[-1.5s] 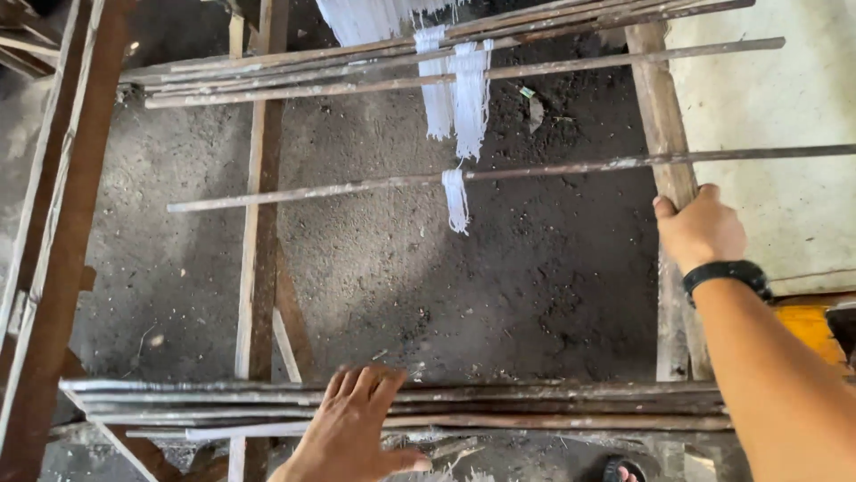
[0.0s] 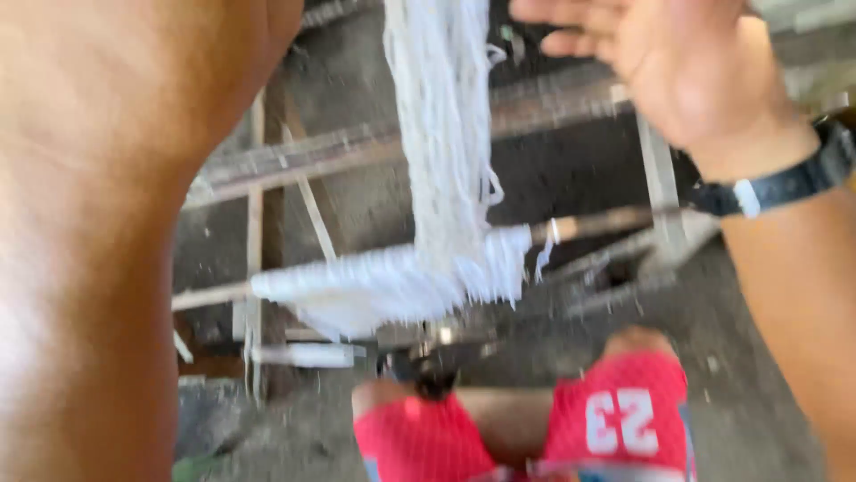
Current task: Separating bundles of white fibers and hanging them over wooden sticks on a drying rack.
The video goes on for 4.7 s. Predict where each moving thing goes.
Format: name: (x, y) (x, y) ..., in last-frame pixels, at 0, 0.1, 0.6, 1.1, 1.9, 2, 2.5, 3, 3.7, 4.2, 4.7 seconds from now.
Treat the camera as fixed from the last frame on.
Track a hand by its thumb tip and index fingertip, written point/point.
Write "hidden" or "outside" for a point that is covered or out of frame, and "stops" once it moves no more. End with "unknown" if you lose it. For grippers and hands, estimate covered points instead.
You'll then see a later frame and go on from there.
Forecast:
long thin wooden stick: hidden hidden (447, 338) (424, 286) (447, 361) stops
small bundle of white fibers: (444, 134) (503, 245) (520, 334) (513, 292) (500, 340) (502, 342) (501, 337) (497, 319) (513, 323) (518, 326) (510, 320)
left hand: (358, 71)/(368, 70) (399, 188)/(413, 187) (457, 290)/(456, 281) (446, 248)/(446, 245) (478, 342)/(482, 345) (472, 342)/(482, 359) (505, 343)/(487, 325) (477, 308)/(469, 294) (458, 364)/(454, 356) (515, 336)/(519, 337) (500, 344)/(503, 344)
right hand: outside (585, 276)/(525, 123) (496, 311)/(494, 319) (494, 268)/(497, 257) (512, 342)/(513, 331) (525, 344)/(521, 334) (530, 321)/(520, 305) (520, 295)/(527, 286) (527, 334)/(512, 315) (525, 357)/(524, 334) (522, 340)/(519, 328)

